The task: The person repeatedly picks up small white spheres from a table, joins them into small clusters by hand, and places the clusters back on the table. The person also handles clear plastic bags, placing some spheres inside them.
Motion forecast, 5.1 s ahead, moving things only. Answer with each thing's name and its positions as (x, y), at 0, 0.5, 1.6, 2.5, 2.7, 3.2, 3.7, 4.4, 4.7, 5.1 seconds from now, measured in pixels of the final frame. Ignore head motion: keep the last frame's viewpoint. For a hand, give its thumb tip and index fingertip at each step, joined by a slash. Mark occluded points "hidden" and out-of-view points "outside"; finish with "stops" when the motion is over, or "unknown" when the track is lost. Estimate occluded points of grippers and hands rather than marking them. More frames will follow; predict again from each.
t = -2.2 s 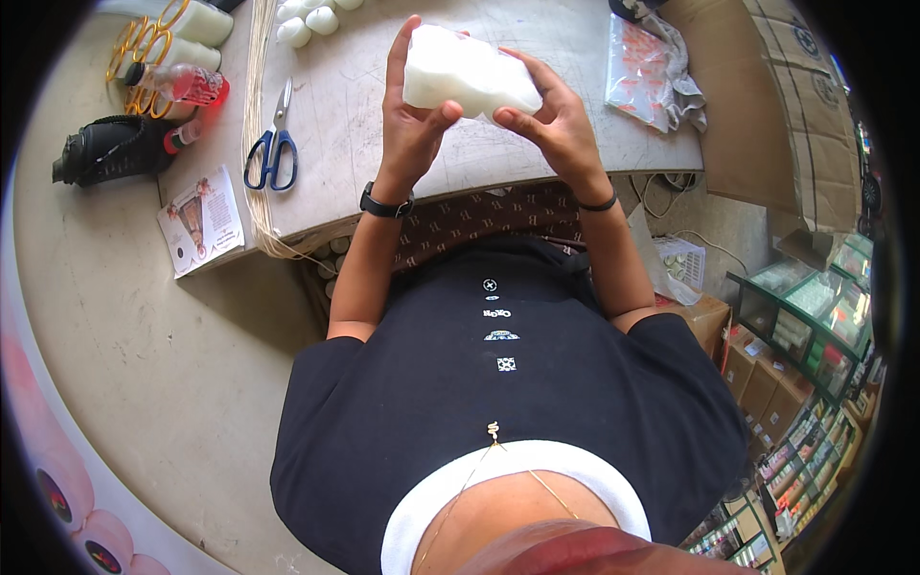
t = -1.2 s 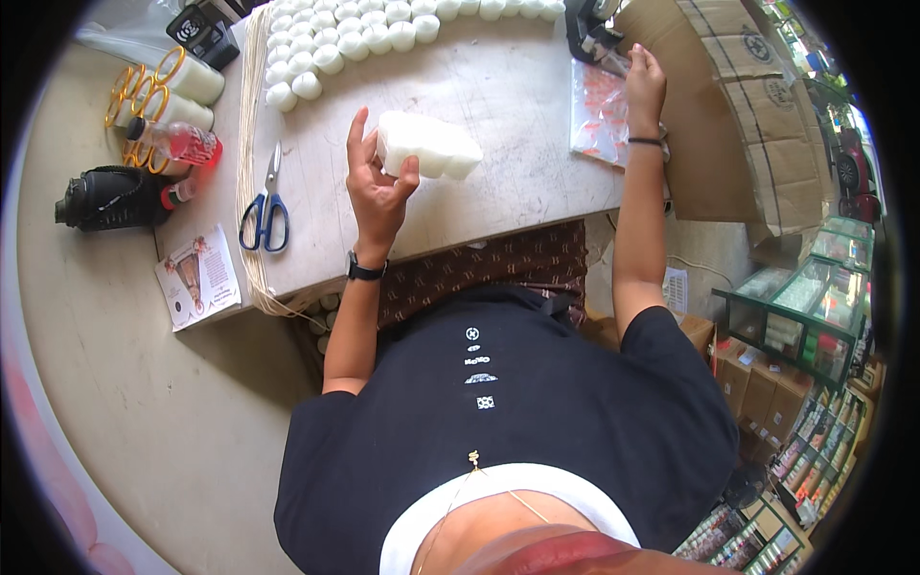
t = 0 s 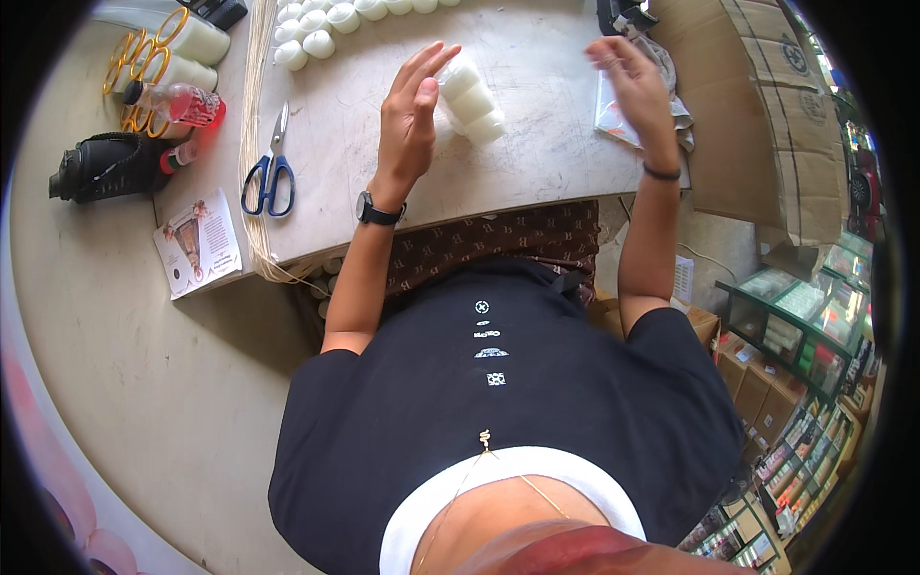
wrapped pack of six white candles: (467, 98) (476, 103) (464, 102) (471, 130) (471, 131) (472, 136) (469, 128) (460, 146) (456, 140) (427, 131)
left hand: (428, 79)/(454, 52) (442, 86)/(461, 53) (439, 97)/(441, 65) (459, 164)/(443, 90) (459, 154)/(449, 92) (462, 159)/(450, 99) (456, 184)/(420, 84) (465, 178)/(437, 105) (467, 172)/(435, 102) (446, 165)/(393, 111)
right hand: (594, 49)/(587, 53) (489, 97)/(482, 97) (452, 120)/(492, 87) (491, 164)/(488, 90) (493, 157)/(487, 90) (492, 162)/(486, 98) (494, 176)/(497, 81) (409, 98)/(419, 54) (415, 87)/(421, 59) (550, 26)/(501, 35)

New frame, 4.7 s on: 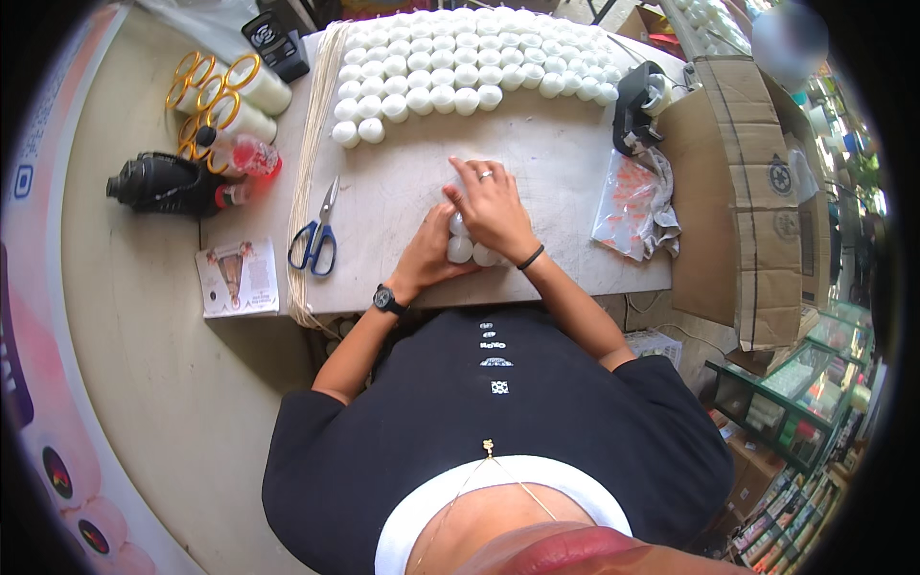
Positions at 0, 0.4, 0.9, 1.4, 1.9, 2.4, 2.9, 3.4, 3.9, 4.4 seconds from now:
wrapped pack of six white candles: (474, 240) (453, 230) (385, 215) (239, 248) (202, 244) stops
left hand: (480, 265)/(463, 203) (463, 259)/(428, 209) (416, 237)/(350, 207) (271, 246)/(219, 260) (218, 241)/(179, 256) (431, 200)/(428, 171) (599, 248)/(618, 227) (601, 242)/(617, 220) stops
right hand: (448, 191)/(457, 162) (565, 156)/(525, 154) (495, 205)/(483, 205) (510, 203)/(500, 203) (499, 210)/(492, 207) (630, 233)/(634, 220) (614, 249)/(620, 235) (614, 252)/(617, 246) (620, 248)/(624, 238) (619, 255)/(622, 254)

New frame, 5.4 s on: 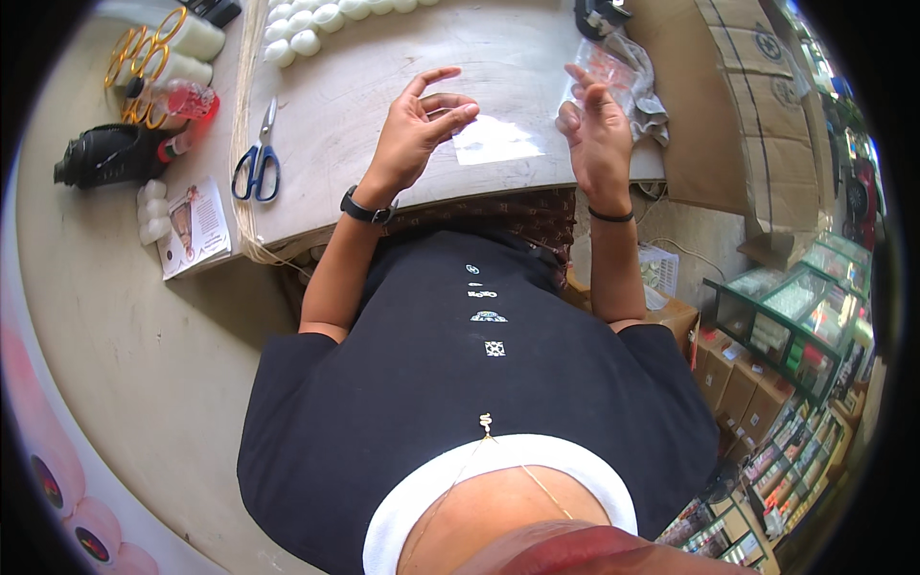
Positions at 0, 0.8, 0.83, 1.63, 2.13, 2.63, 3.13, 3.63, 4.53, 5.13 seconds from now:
clear plastic bag: (506, 135) (398, 123) (400, 124) (400, 132) (376, 130) (379, 132) (388, 132) (384, 136) (381, 139) (402, 139)
small white round candle: outside outside outside outside outside (441, 3) (421, 108) (402, 119) (377, 126) (380, 130)
small white round candle: outside outside outside outside outside hidden hidden hidden hidden (426, 125)
left hand: (470, 108)/(461, 77) (352, 122)/(338, 117) (355, 123)/(338, 114) (387, 125)/(378, 116) (378, 129)/(373, 121) (373, 125)/(371, 115) (378, 129)/(374, 124) (411, 143)/(397, 103) (418, 174)/(373, 98) (396, 157)/(372, 110)
right hand: (590, 84)/(571, 69) (466, 105)/(467, 106) (463, 104)/(463, 104) (431, 133)/(439, 123) (430, 41)/(433, 21) (441, 6)/outside (433, 125)/(429, 87) (434, 127)/(433, 99) (405, 3)/outside (438, 139)/(432, 104)

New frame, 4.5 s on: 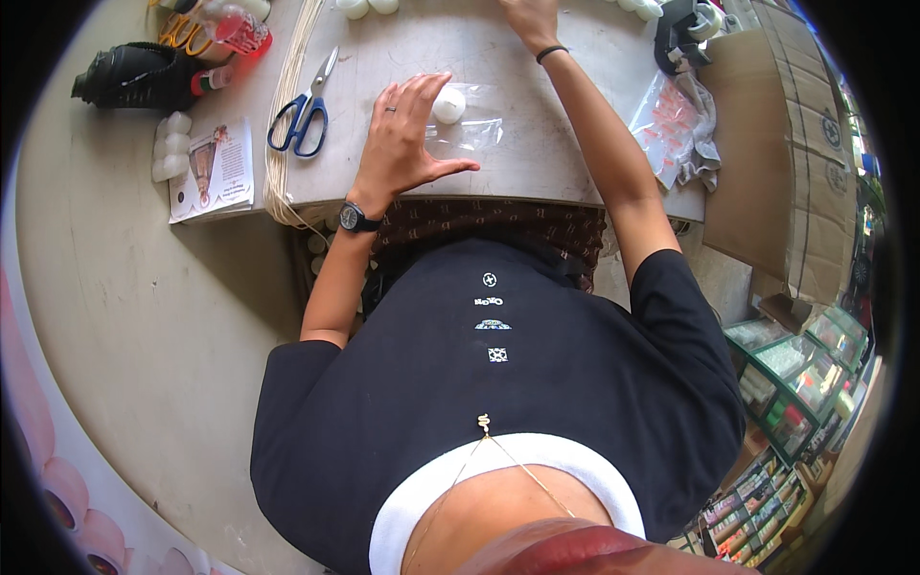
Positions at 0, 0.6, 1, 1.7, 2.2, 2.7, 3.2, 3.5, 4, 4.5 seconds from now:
clear plastic bag: (448, 119) (468, 125) (453, 128) (460, 123) (464, 124) (462, 123) (463, 123) (461, 124) stops
small white round candle: hidden (496, 116) (474, 132) (456, 138) (454, 137) (440, 134) (445, 134) (440, 137) (439, 140) (426, 139)
left hand: (476, 165)/(450, 74) (456, 141)/(442, 87) (442, 127)/(438, 91) (462, 159)/(451, 97) (467, 158)/(459, 101) (467, 156)/(436, 83) (453, 156)/(448, 109) (449, 159)/(447, 110) (446, 159)/(445, 112) (448, 159)/(434, 99)
right hand: outside (505, 133)/(506, 96) (495, 137)/(484, 114) (478, 156)/(474, 131) (476, 148)/(471, 135) (477, 151)/(461, 122) (480, 147)/(462, 127) (492, 148)/(457, 136) (464, 158)/(453, 129) (464, 154)/(447, 128)

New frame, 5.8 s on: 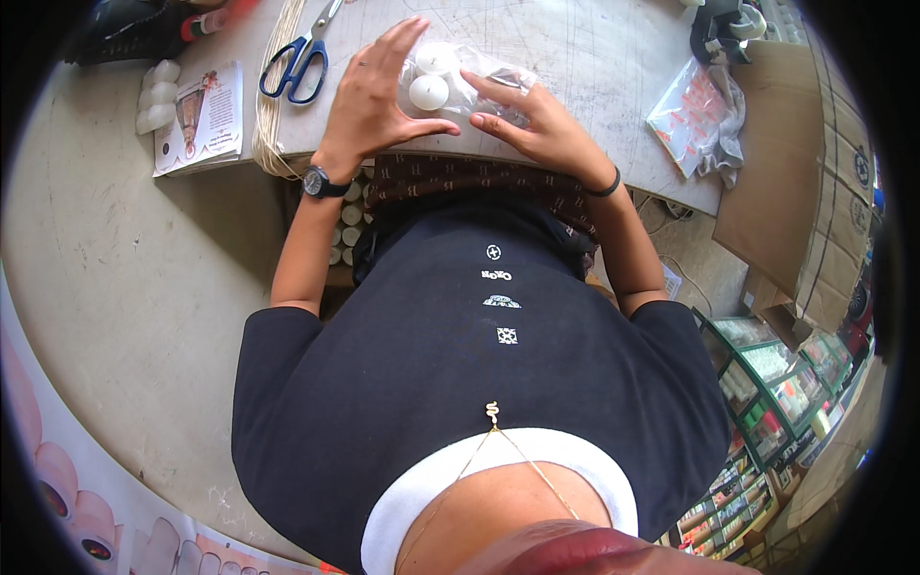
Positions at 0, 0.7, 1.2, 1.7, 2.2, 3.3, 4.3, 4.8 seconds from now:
left hand: (456, 120)/(432, 26) (444, 107)/(450, 39) (450, 106)/(445, 31) (446, 108)/(451, 38) (443, 102)/(430, 75) (448, 108)/(427, 71) (445, 98)/(445, 39) (459, 110)/(449, 30)
right hand: (472, 122)/(463, 77) (482, 105)/(451, 79) (473, 110)/(457, 75) (477, 108)/(449, 90) (468, 119)/(457, 83) (476, 109)/(456, 74) (475, 119)/(456, 71) (481, 103)/(463, 81)

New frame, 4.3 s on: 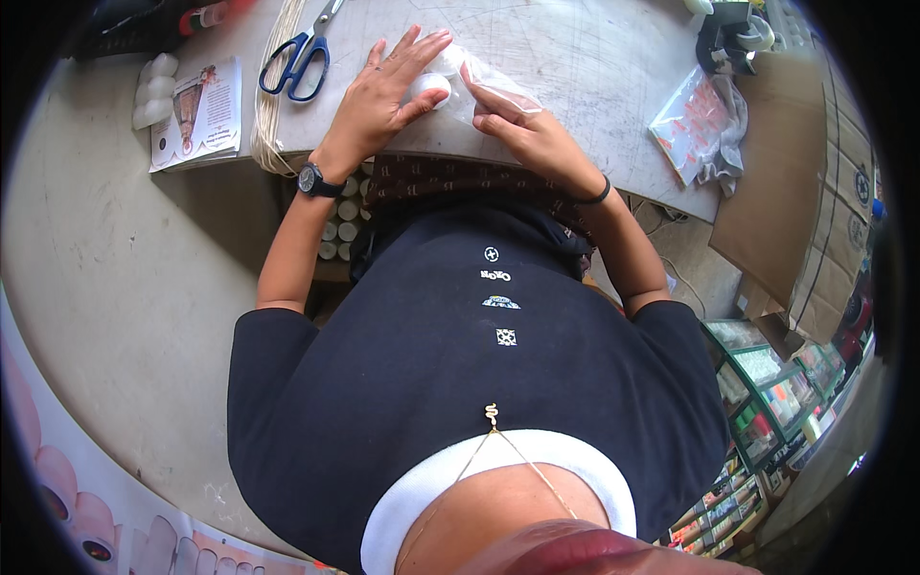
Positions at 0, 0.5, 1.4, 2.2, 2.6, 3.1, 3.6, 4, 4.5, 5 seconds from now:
clear plastic bag: (467, 83) (477, 85) (489, 78) (500, 77) (492, 77) stops
small white round candle: hidden hidden outside (564, 81) (520, 73) (503, 70) (478, 66) (476, 70) (476, 65) (478, 62)
left hand: (447, 98)/(449, 38) (461, 112)/(454, 31) (473, 121)/(462, 42) (472, 120)/(462, 38) (473, 120)/(465, 41) (474, 120)/(466, 41) (476, 123)/(467, 40) (477, 121)/(466, 38) (467, 96)/(471, 47) (466, 94)/(477, 51)
right hand: (477, 121)/(459, 71) (484, 106)/(466, 81) outside (569, 104)/(585, 63) (543, 83)/(543, 66) (523, 100)/(533, 71) (503, 100)/(499, 72) (499, 104)/(496, 93) (507, 95)/(493, 81) (497, 101)/(481, 90)

